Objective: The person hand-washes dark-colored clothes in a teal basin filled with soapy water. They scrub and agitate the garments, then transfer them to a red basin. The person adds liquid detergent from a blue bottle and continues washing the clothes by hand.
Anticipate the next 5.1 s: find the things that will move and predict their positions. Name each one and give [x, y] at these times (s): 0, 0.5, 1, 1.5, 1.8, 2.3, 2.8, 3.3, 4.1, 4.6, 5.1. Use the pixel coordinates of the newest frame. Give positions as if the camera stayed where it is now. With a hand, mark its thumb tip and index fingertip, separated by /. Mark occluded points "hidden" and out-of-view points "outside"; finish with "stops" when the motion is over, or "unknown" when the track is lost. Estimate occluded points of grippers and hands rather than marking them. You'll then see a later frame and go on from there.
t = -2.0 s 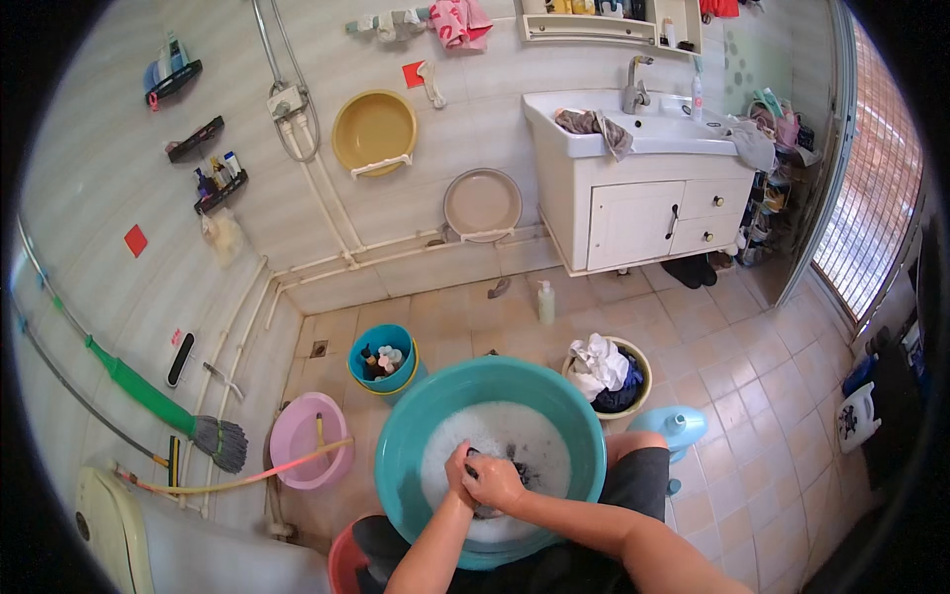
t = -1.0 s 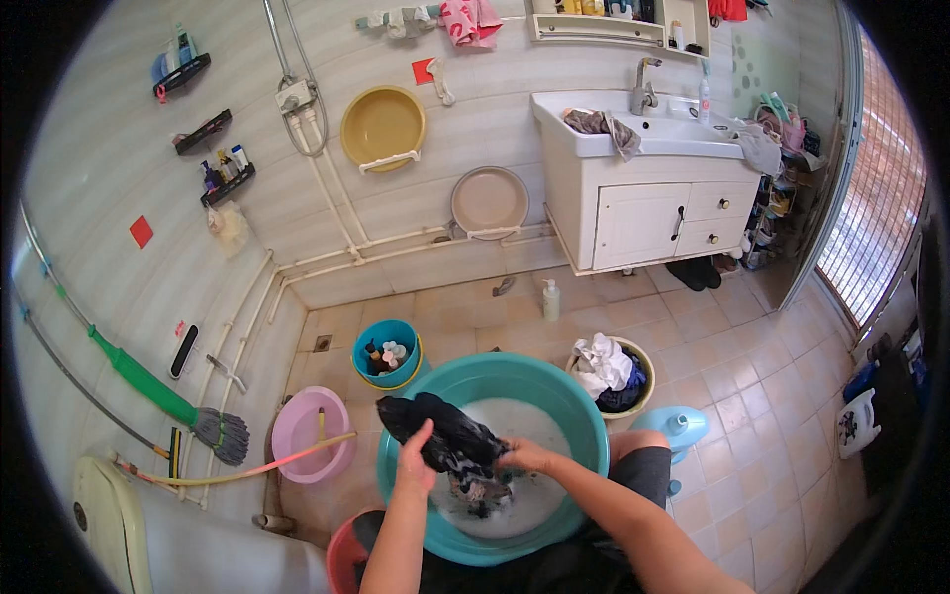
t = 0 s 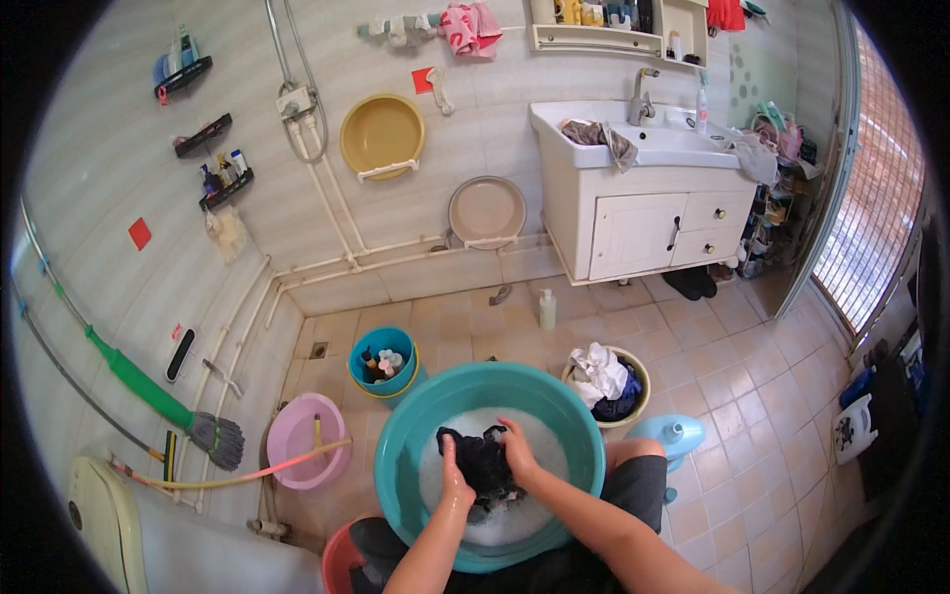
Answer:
black garment with orange lettering and print: [484, 463] [484, 473] [492, 445] [486, 443] [477, 404] [493, 456] [472, 471] [458, 467] [469, 473] [479, 467] [503, 475]
left hand: [444, 436]/[474, 438] [463, 445]/[477, 447] [452, 424]/[453, 419] [477, 425]/[446, 382] [506, 462]/[472, 434] [440, 461]/[426, 451] [508, 466]/[493, 481] [466, 446]/[490, 447] [481, 450]/[497, 455] [512, 459]/[505, 460] [464, 461]/[448, 462]
right hand: [500, 436]/[492, 426] [466, 453]/[470, 455] [535, 401]/[542, 386] [494, 405]/[485, 381] [456, 360]/[453, 348] [552, 435]/[546, 414] [524, 490]/[509, 461] [456, 492]/[470, 480] [489, 464]/[494, 450] [505, 436]/[518, 435] [504, 472]/[496, 450]

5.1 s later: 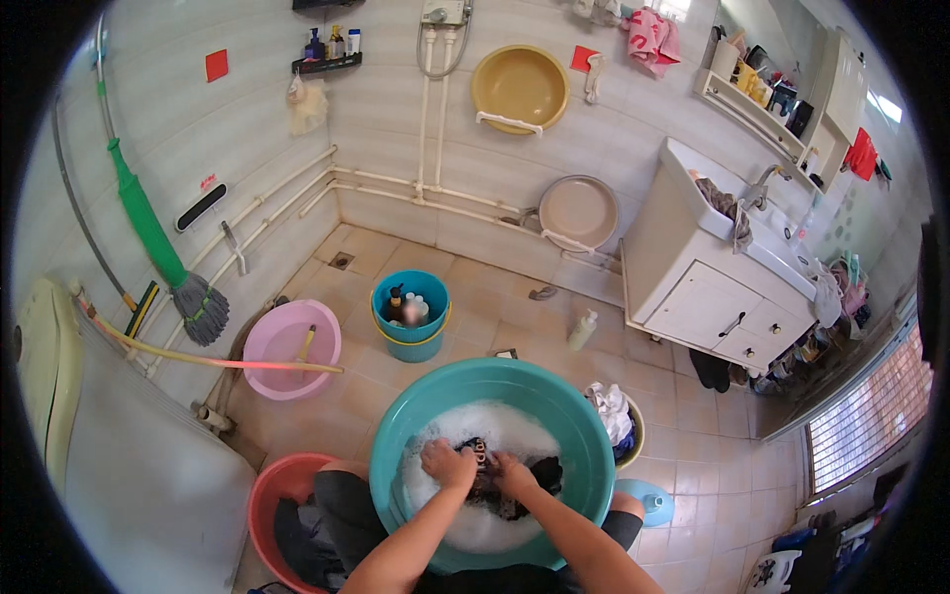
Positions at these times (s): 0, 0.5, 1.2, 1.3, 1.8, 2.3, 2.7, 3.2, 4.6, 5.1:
black garment with orange lettering and print: [491, 478] [498, 471] [474, 449] [478, 455] [488, 445] [504, 449] [509, 434] [503, 452] [500, 481] [511, 497]
left hand: [461, 449]/[444, 443] [466, 448]/[480, 455] [476, 465]/[450, 433] [472, 476]/[450, 447] [454, 450]/[443, 439] [520, 477]/[496, 437] [481, 426]/[466, 416] [483, 451]/[476, 436] [518, 476]/[513, 459] [523, 504]/[532, 485]
right hand: [492, 475]/[494, 451] [453, 482]/[462, 473] [490, 477]/[508, 441] [500, 491]/[501, 453] [513, 453]/[527, 436] [500, 449]/[502, 404] [560, 432]/[561, 416] [540, 433]/[523, 425] [501, 452]/[484, 450] [502, 465]/[490, 469]

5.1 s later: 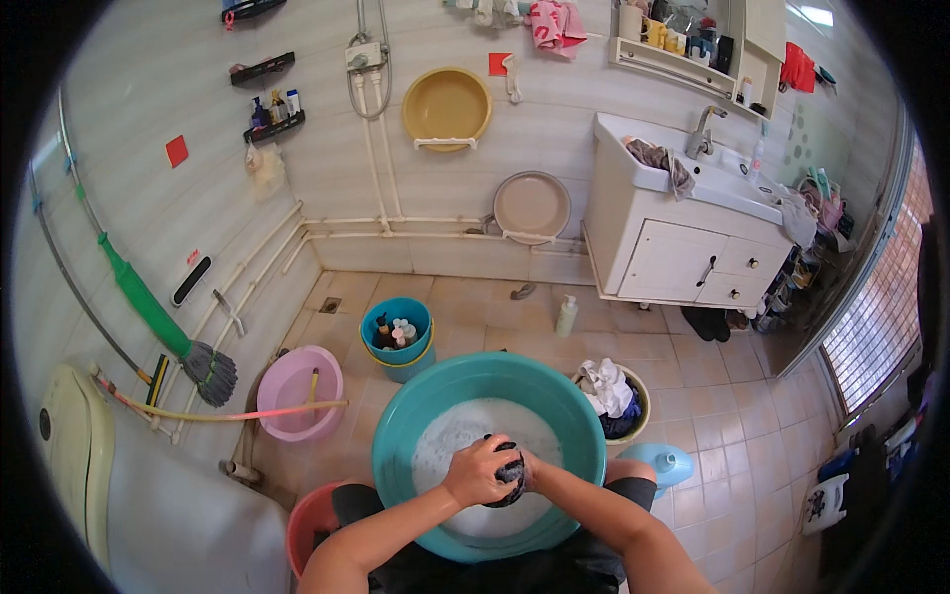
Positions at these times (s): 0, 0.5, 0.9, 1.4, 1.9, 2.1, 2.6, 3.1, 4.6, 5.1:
black garment with orange lettering and print: [503, 474] [486, 453] [471, 442] [417, 410] [287, 443] [299, 489] [353, 507] stops
dark grey garment with tan part: [324, 553] [324, 553] [324, 553] [324, 553] [324, 553] [324, 553] [324, 553] [309, 534] [122, 530] [99, 530]
left hand: [514, 477]/[517, 458] [464, 441]/[463, 437] [443, 421]/[436, 418] [383, 395]/[381, 393] [262, 437]/[257, 438] [273, 485]/[274, 489] [334, 503]/[329, 513] [367, 517]/[343, 518] [152, 492]/[145, 477] [178, 558]/[175, 546]
right hand: [494, 448]/[483, 453] [504, 437]/[510, 432] [498, 442]/[506, 427] [523, 447]/[525, 431] [507, 419]/[507, 403] [500, 424]/[498, 411] [495, 430]/[491, 418] [505, 436]/[500, 425] [318, 559]/[312, 520] [276, 502]/[275, 503]

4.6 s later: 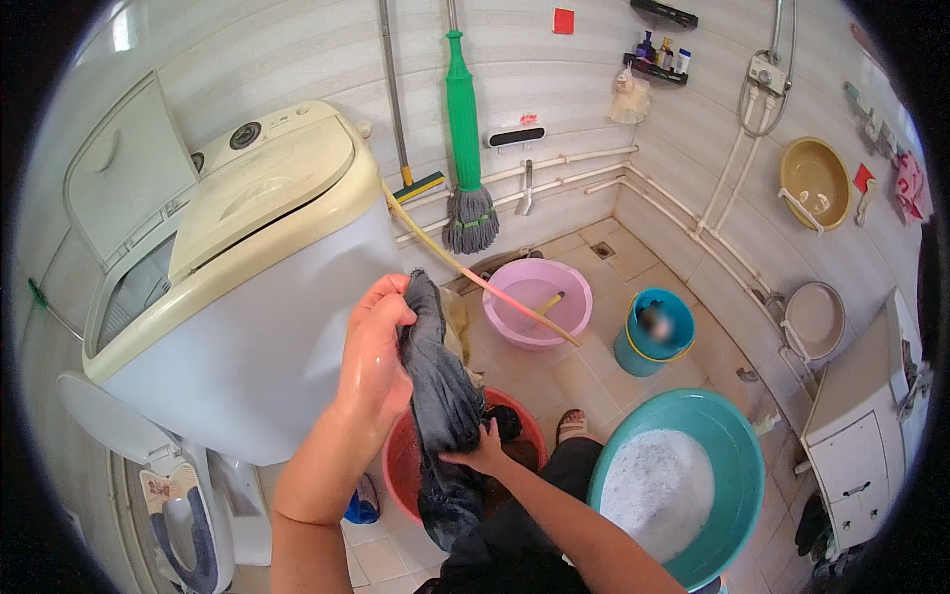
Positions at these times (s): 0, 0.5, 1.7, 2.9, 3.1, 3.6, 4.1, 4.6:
dark grey garment with tan part: [442, 404] [346, 363] [489, 344] [454, 366] [459, 352] [458, 356] [441, 356] [473, 376]
left hand: [412, 310]/[420, 289] [333, 374]/[342, 359] [420, 367]/[440, 358] [444, 416]/[450, 401] [455, 416]/[461, 396] [423, 403]/[422, 389] [427, 410]/[430, 383] [431, 413]/[439, 389]
right hand: [444, 451]/[470, 416] [485, 391]/[478, 388] [530, 364]/[518, 370] [459, 422]/[448, 411] [468, 426]/[462, 402] [478, 375]/[469, 388] [443, 390]/[430, 401] [453, 395]/[446, 409]

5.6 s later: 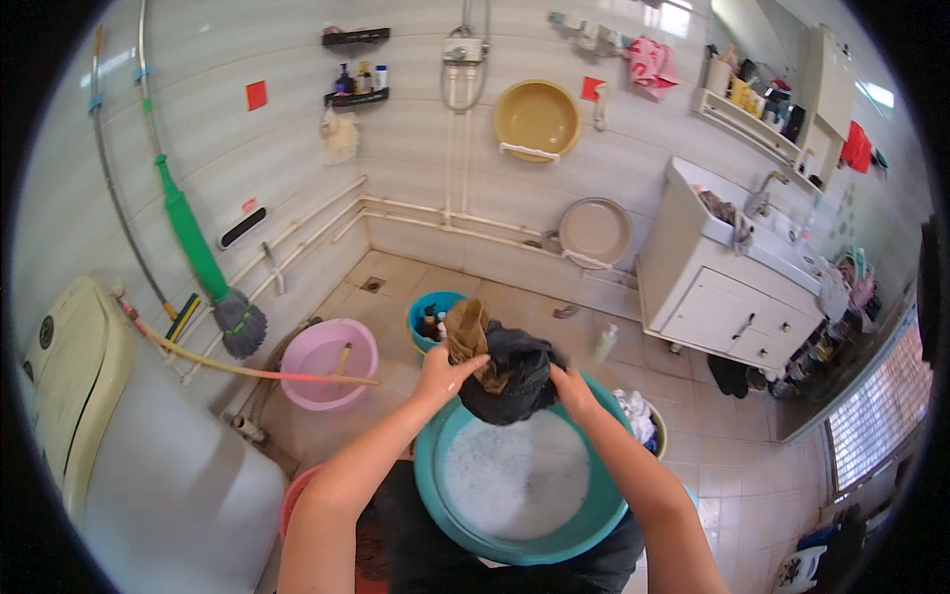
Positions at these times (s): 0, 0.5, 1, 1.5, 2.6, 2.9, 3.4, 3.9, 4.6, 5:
dark grey garment with tan part: [503, 368] [546, 436] [520, 445] [517, 430] [517, 474] [520, 479] [522, 457] [516, 461] [532, 448] [535, 444]
left hand: [483, 359]/[470, 347] [492, 386]/[474, 415] [468, 404]/[475, 398] [448, 393]/[449, 389] [500, 496]/[488, 482] [493, 478]/[491, 478] [509, 399]/[503, 408] [501, 441]/[494, 425] [507, 420]/[507, 425] [491, 370]/[495, 378]
right hand: [544, 366]/[538, 373] [605, 430]/[606, 427] [554, 477]/[554, 459] [567, 459]/[570, 446] [513, 496]/[532, 482] [526, 482]/[545, 458] [549, 495]/[553, 480] [546, 498]/[544, 491] [583, 408]/[581, 423] [592, 424]/[591, 433]

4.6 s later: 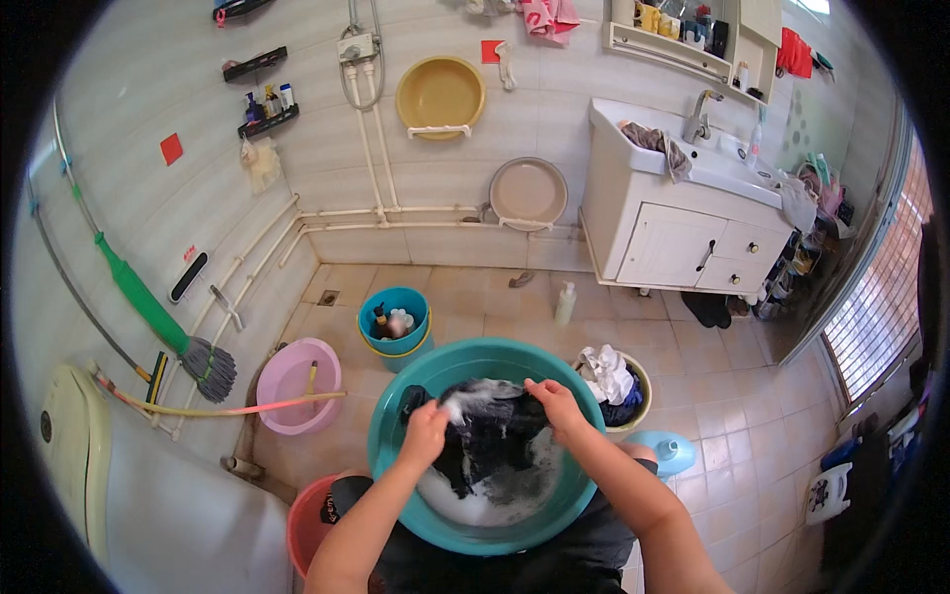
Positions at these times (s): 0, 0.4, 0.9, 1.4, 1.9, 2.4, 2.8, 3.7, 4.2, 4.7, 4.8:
dark grey garment with tan part: [484, 432] [483, 428] [491, 431] [475, 435] [483, 429] [512, 412] [481, 441] [481, 457] [492, 443] [493, 469] [497, 470]
left hand: [448, 409]/[451, 413] [415, 362]/[424, 368] [418, 394]/[416, 401] [435, 398]/[435, 400] [451, 433]/[412, 384] [421, 407]/[427, 399] [427, 407]/[420, 410] [480, 449]/[483, 446] [472, 414]/[450, 401] [487, 453]/[477, 444] [485, 453]/[477, 446]
right hand: [532, 379]/[534, 395] [544, 395]/[546, 404] [591, 360]/[586, 359] [481, 449]/[488, 430] [528, 365]/[521, 374] [615, 339]/[600, 348] [534, 399]/[542, 394] [513, 461]/[507, 420] [507, 411]/[529, 384] [487, 442]/[497, 414] [489, 445]/[501, 417]

